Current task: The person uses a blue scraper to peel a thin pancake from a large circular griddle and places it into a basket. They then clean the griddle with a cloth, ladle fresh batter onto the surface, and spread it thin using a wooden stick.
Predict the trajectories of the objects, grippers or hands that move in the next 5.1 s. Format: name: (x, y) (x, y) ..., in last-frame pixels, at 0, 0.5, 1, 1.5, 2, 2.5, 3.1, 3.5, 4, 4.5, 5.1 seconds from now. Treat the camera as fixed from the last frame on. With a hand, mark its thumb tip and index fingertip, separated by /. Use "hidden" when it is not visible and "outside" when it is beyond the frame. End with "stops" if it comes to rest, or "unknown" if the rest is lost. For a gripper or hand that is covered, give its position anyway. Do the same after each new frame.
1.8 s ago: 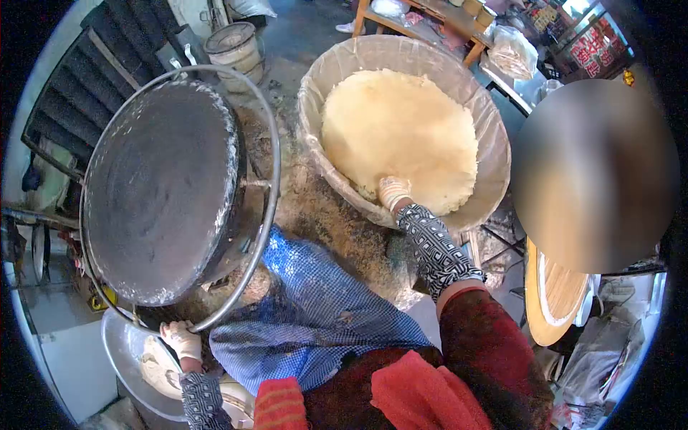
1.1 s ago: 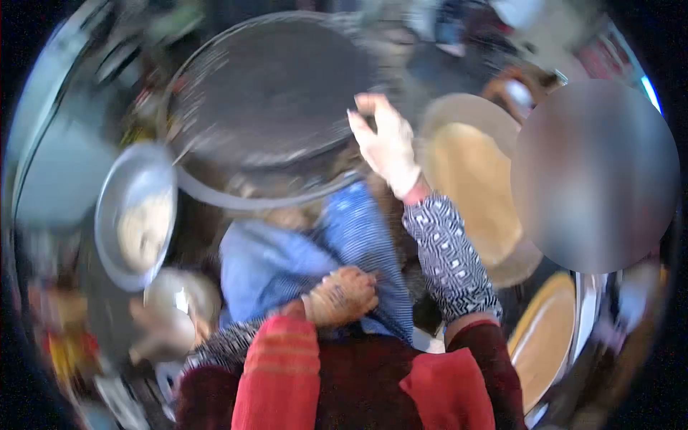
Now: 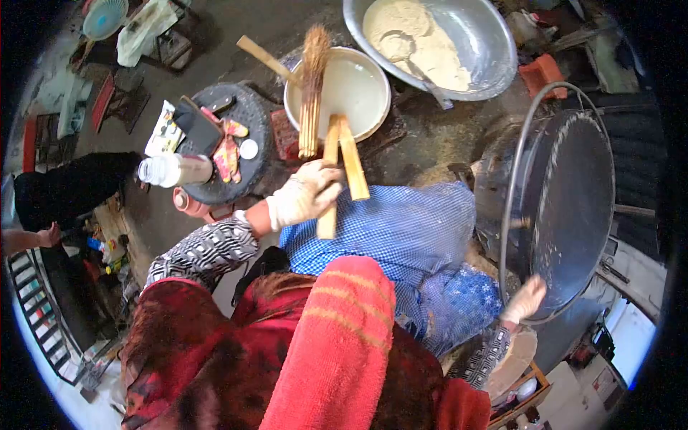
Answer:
straw brush: (312, 91) (312, 76) (355, 152) (357, 125) (338, 120) (311, 80) (309, 75) (308, 73) stops
long wooden spreading stick: (353, 158) (402, 132) (365, 121) (374, 137) (394, 183) (503, 145) (545, 268) (507, 379) (538, 297) (513, 360) (511, 355)
flat wooden stick: (329, 177) (384, 186) stops
metal ladle with blue handle: (415, 67) (415, 67) (415, 67) (415, 67) (415, 67) (415, 67) (415, 67) (415, 67) (415, 67) (416, 64) (431, 45)
left hand: (336, 191)/(340, 177) (342, 122)/(334, 92) (335, 198)/(347, 159) (338, 167)/(353, 135) (331, 154)/(334, 122) (329, 107)/(306, 69) (494, 100)/(512, 84) (510, 183)/(520, 178) (458, 318)/(472, 307) (441, 73)/(441, 77) (403, 56)/(417, 44)
right hand: (534, 276)/(536, 276) (428, 149)/(425, 141) (388, 149)/(398, 150) (399, 181)/(417, 185) (422, 237)/(441, 236) (461, 246)/(460, 244) (485, 307)/(479, 305) (469, 373)/(467, 369) (489, 321)/(488, 317) (474, 352)/(472, 345) (469, 359)/(469, 348)

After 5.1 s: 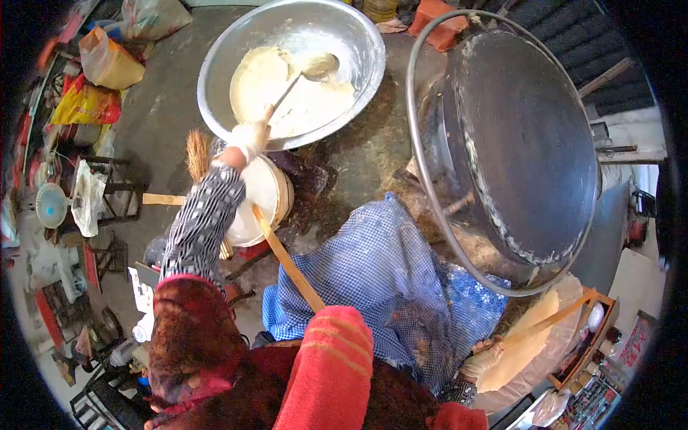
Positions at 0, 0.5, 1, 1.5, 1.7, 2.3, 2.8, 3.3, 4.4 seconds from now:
long wooden spreading stick: (543, 322) (544, 325) (548, 293) (563, 211) (569, 218) (571, 257) (582, 267) (521, 223) (537, 232)
metal ladle with blue handle: (290, 88) (312, 124) (304, 152) (252, 117) (345, 93) (500, 206) (403, 92) (291, 132) (263, 150)
left hand: (263, 127)/(268, 104) (301, 167)/(300, 146) (271, 206)/(269, 213) (224, 165)/(234, 173) (313, 203)/(336, 199) (445, 235)/(486, 230) (396, 202)/(391, 162) (326, 178)/(333, 151) (452, 277)/(469, 254)
right hand: (501, 347)/(496, 338) (502, 341)/(498, 333) (489, 319)/(484, 310) (512, 265)/(511, 266) (520, 267)/(515, 266) (520, 273)/(513, 269) (534, 306)/(524, 301) (499, 302)/(499, 306) (515, 286)/(519, 289)

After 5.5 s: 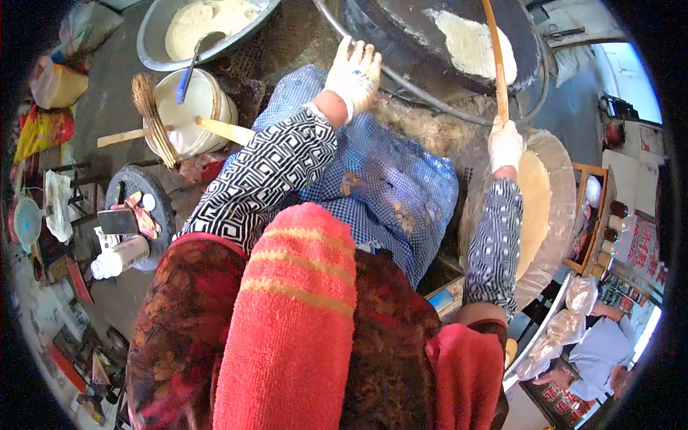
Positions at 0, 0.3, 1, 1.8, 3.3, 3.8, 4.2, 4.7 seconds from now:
large round griddle with metal ring: (443, 24) (443, 20) (454, 8) (448, 8) (449, 6) (444, 6) stops
long wooden spreading stick: (498, 59) (497, 58) (475, 39) (484, 40) (471, 45) (491, 43) (485, 46) (500, 48)
left hand: (370, 76)/(376, 51) (352, 62)/(357, 37) (382, 98)/(389, 66) (333, 50)/(338, 23) (327, 37)/(336, 16) (381, 91)/(391, 69) (361, 71)/(365, 54) (342, 45)/(345, 19)
right hand: (495, 118)/(501, 128) (498, 119)/(505, 129) (488, 107)/(492, 114) (488, 110)/(491, 117) (490, 115)/(492, 123) (496, 105)/(501, 113) (496, 112)/(502, 121) (493, 123)/(494, 127)

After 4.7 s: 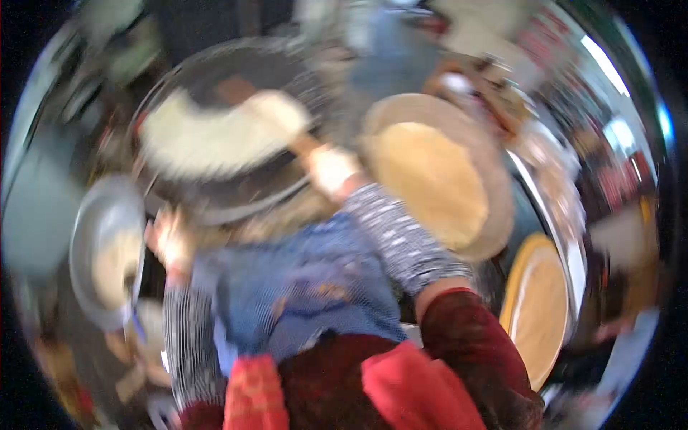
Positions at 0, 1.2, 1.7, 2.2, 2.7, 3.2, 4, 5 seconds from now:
large round griddle with metal ring: (231, 113) (197, 132) (205, 124) (227, 108) (232, 105) (247, 110) (225, 109) (210, 124)
long wooden spreading stick: (269, 116) (263, 115) (270, 111) (261, 134) (273, 115) (287, 115) (244, 146) (279, 113)
left hand: (194, 223)/(180, 205) (188, 222)/(180, 209) (234, 216)/(233, 216) (218, 225)/(208, 206) (186, 221)/(175, 205) (228, 228)/(216, 204) (212, 220)/(198, 205) (185, 221)/(173, 205)
right hand: (317, 166)/(323, 166) (319, 151)/(332, 150) (311, 148)/(325, 150) (319, 161)/(331, 162) (317, 154)/(328, 154) (327, 151)/(331, 152) (304, 177)/(315, 173) (322, 151)/(334, 148)

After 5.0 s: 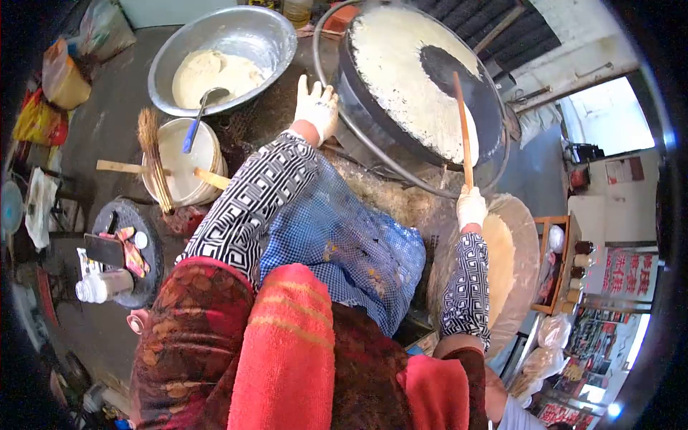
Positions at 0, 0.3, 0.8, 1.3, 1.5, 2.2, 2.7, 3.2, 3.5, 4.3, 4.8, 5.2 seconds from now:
large round griddle with metal ring: (428, 84) (424, 85) (421, 92) (419, 86) (420, 87) (421, 97) (424, 96) (423, 91) (432, 84) (446, 87) (437, 87) (437, 88)
long wooden spreading stick: (464, 131) (462, 130) (441, 121) (459, 123) (456, 128) (463, 130) (458, 132) (438, 120) (454, 121) (463, 129) (437, 123) (457, 133)
left hand: (330, 116)/(333, 95) (368, 174)/(372, 145) (346, 144)/(353, 124) (331, 111)/(335, 91) (374, 166)/(378, 146) (350, 147)/(359, 128) (333, 116)/(335, 97) (361, 166)/(369, 143) (353, 156)/(360, 132) (373, 169)/(379, 147) (348, 140)/(352, 122) (330, 109)/(331, 95)
right hand: (463, 187)/(469, 193) (461, 184)/(466, 193) (451, 186)/(460, 193) (459, 180)/(464, 190) (456, 184)/(460, 193) (464, 183)/(469, 193) (454, 191)/(461, 199) (447, 185)/(455, 190) (457, 183)/(461, 189) (459, 182)/(461, 191) (446, 187)/(451, 195) (454, 190)/(459, 196)

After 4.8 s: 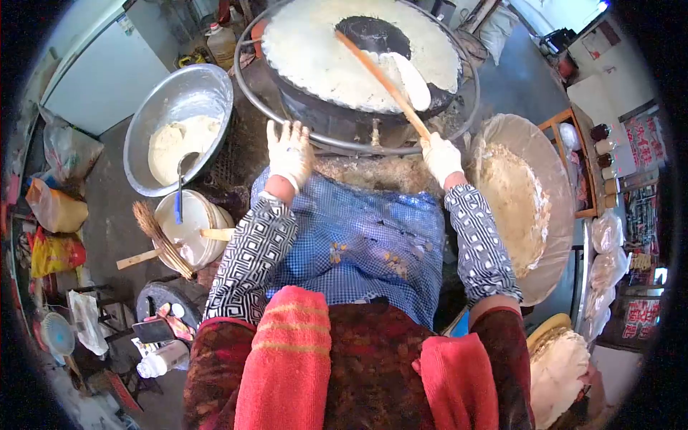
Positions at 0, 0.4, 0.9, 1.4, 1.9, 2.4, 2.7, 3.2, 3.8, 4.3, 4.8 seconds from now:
large round griddle with metal ring: (360, 52) (361, 52) (360, 57) (362, 62) (356, 62) (345, 55) (346, 57) (346, 49) (370, 37) (371, 43) (372, 55)
long wooden spreading stick: (383, 84) (408, 82) (391, 130) (395, 109) (394, 86) (366, 74) (388, 72) (399, 72) (398, 73) (409, 64) (425, 71)
left hand: (306, 145)/(302, 127) (276, 126)/(273, 113) (301, 149)/(306, 130) (346, 167)/(342, 142) (305, 147)/(299, 128) (293, 137)/(286, 121) (324, 163)/(316, 138) (288, 139)/(286, 124) (357, 136)/(352, 115) (369, 165)/(361, 150) (288, 143)/(286, 134)
right hand: (423, 139)/(433, 145) (434, 138)/(443, 141) (437, 211)/(449, 202) (441, 171)/(453, 164) (437, 138)/(448, 141) (416, 129)/(427, 133) (427, 126)/(438, 129) (437, 128)/(449, 132) (441, 127)/(450, 131) (446, 115)/(452, 122) (452, 119)/(457, 122)

